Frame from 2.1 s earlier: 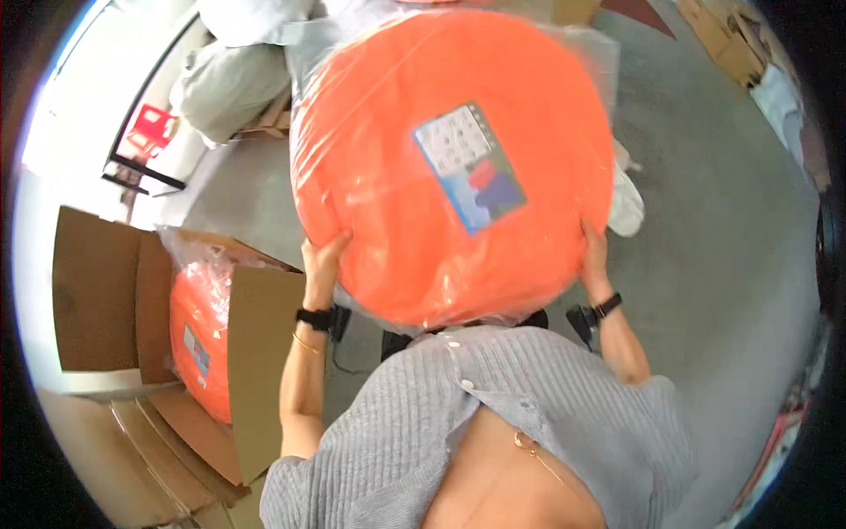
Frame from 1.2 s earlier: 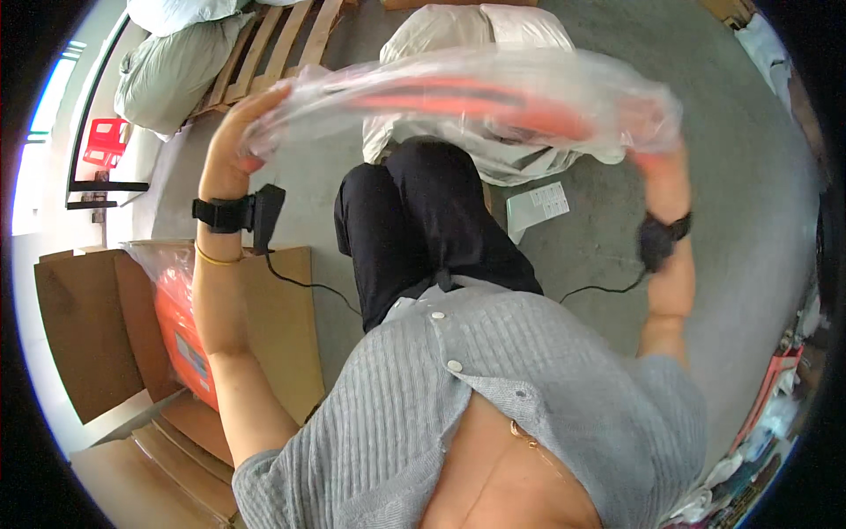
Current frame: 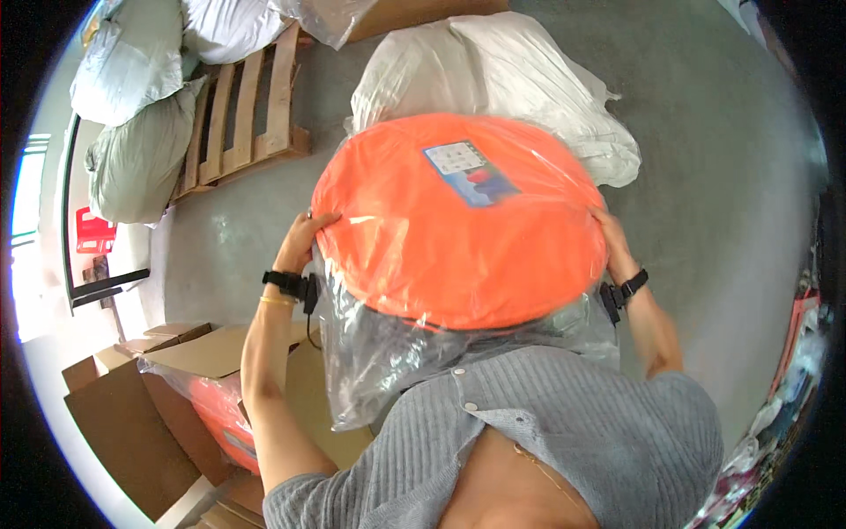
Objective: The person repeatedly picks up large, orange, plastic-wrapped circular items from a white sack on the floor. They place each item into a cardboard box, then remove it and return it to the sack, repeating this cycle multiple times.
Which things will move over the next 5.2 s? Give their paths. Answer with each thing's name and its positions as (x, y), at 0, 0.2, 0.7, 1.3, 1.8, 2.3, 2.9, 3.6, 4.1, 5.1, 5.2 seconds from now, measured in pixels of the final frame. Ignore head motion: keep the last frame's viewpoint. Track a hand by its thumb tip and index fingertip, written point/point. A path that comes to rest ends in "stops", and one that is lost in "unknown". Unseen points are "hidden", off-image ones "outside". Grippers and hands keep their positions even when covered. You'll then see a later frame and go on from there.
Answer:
orange round item in plastic bag: (459, 221) (440, 177) (380, 76) (411, 172) (434, 137) (418, 156) (349, 115) (417, 249) (390, 250) (414, 234) (410, 238)
white sticker sheet: (564, 266) (564, 266) (564, 266) (564, 266) (564, 266) hidden hidden hidden (555, 233) (560, 153) (506, 170)
left hand: (335, 213)/(339, 209) (298, 241)/(299, 225) (238, 333)/(241, 301) (239, 338)/(242, 302) (228, 290)/(248, 273) (240, 307)/(242, 289) (274, 384)/(223, 359) (356, 403)/(339, 382) (273, 350)/(246, 329) (345, 324)/(279, 265) (344, 322)/(274, 265)
right hand: (593, 206)/(581, 207) (607, 177)/(596, 168) (660, 146)/(635, 120) (635, 150)/(612, 141) (603, 137)/(582, 129) (637, 119)/(626, 78) (639, 119)/(598, 103) (578, 219)/(572, 196) (564, 243)/(560, 253) (615, 183)/(570, 105) (577, 198)/(529, 115)

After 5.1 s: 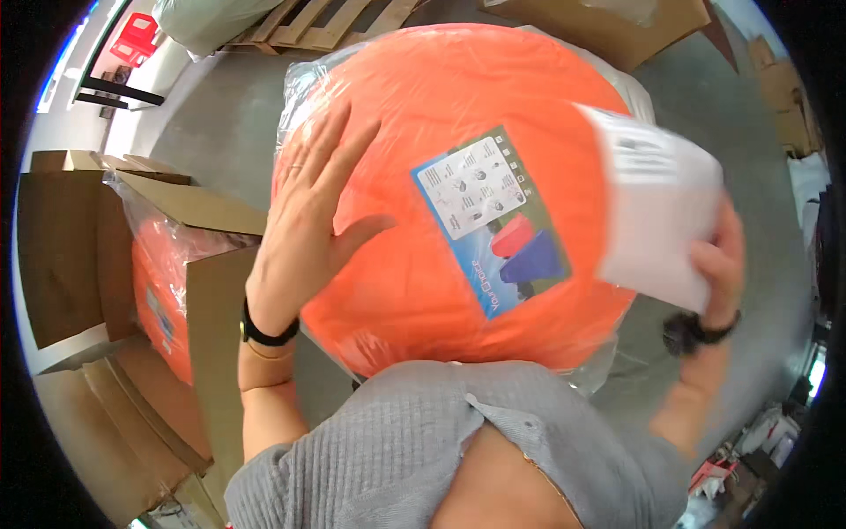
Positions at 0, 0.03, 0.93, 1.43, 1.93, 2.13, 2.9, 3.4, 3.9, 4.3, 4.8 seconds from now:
orange round item in plastic bag: (456, 198) (452, 200) (451, 198) (451, 198) (451, 198) (451, 198) (451, 198) (444, 193) (392, 165) (132, 291) (159, 319)
white sticker sheet: (657, 205) (615, 188) (412, 213) (453, 251) (437, 244) (414, 214) (699, 164) hidden hidden hidden hidden
small white warning sticker: hidden hidden (384, 215) (421, 100) (381, 137) (383, 132) (383, 132) (395, 136) (256, 104) (162, 302) (153, 353)
left hand: (383, 230)/(373, 122) (390, 226)/(376, 115) (373, 217)/(387, 190) (396, 232)/(390, 218) (391, 207)/(384, 192) (356, 204)/(340, 200) (265, 185)/(257, 143) (289, 240)/(304, 218) (244, 292)/(230, 245) (110, 418)/(103, 397) (182, 349)/(181, 344)
right hand: (696, 250)/(684, 177) (674, 241)/(660, 161) (429, 208)/(415, 178) (440, 84)/(445, 86) (402, 124)/(419, 105) (449, 144)/(461, 115) (718, 182)/(725, 179) (650, 219)/(628, 207) (662, 180)/(634, 153) (338, 140)/(320, 127) (338, 228)/(329, 225)

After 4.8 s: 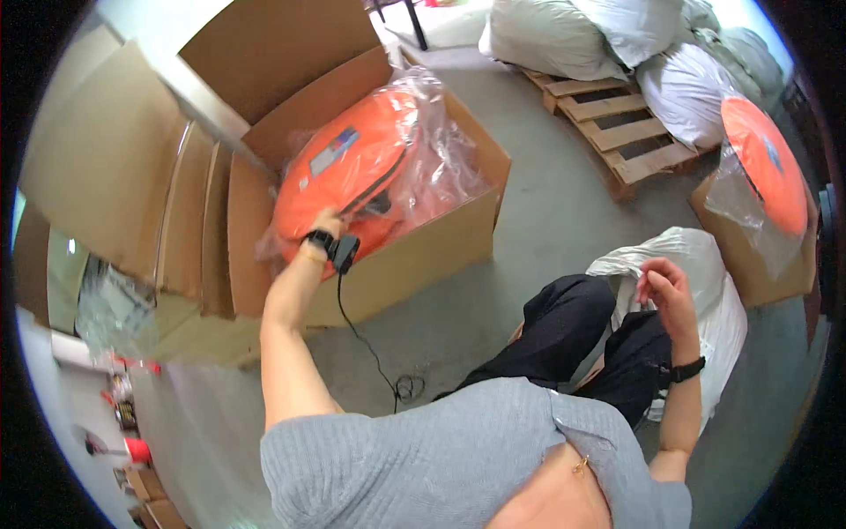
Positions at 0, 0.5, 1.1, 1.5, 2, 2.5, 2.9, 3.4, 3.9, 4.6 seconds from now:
orange round item in plastic bag: (350, 172) (394, 159) stops
white sticker sheet: hidden hidden (694, 355) (702, 357) (594, 445) (600, 428) stops
large white sack: (687, 298) (687, 298) (687, 298) (687, 298) (687, 298) (687, 298) (710, 359) (687, 353) (680, 344) (680, 344)
left hand: (342, 210)/(347, 207) (335, 172)/(351, 156) (624, 301)/(630, 294) (626, 301)/(630, 294) (629, 296)/(634, 289) (626, 297)/(632, 291) (628, 298)/(636, 292) (628, 296)/(635, 290) stops
right hand: (651, 273)/(643, 267) (736, 370)/(734, 364) (688, 363)/(684, 364) (696, 370)/(692, 365) (583, 453)/(577, 453) (665, 390)/(658, 384) (700, 348)/(701, 348) (632, 386)/(630, 386) (658, 379)/(654, 379) (658, 382)/(654, 383)

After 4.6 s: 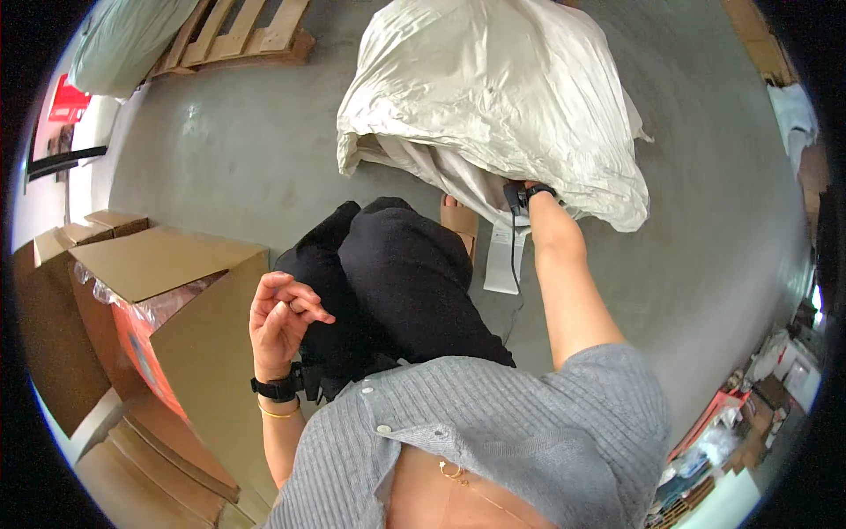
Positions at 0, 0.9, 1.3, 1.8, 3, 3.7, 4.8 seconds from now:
orange round item in plastic bag: hidden hidden hidden (466, 190) (535, 169) hidden outside
left hand: (280, 304)/(288, 276) (276, 315)/(286, 287) (279, 318)/(290, 289) (302, 316)/(310, 288) (259, 286)/(323, 276) (110, 300)/(104, 281) unknown
right hand: (513, 163)/(511, 165) (525, 165)/(520, 168) (532, 162)/(525, 163) (537, 129)/(528, 125) unknown

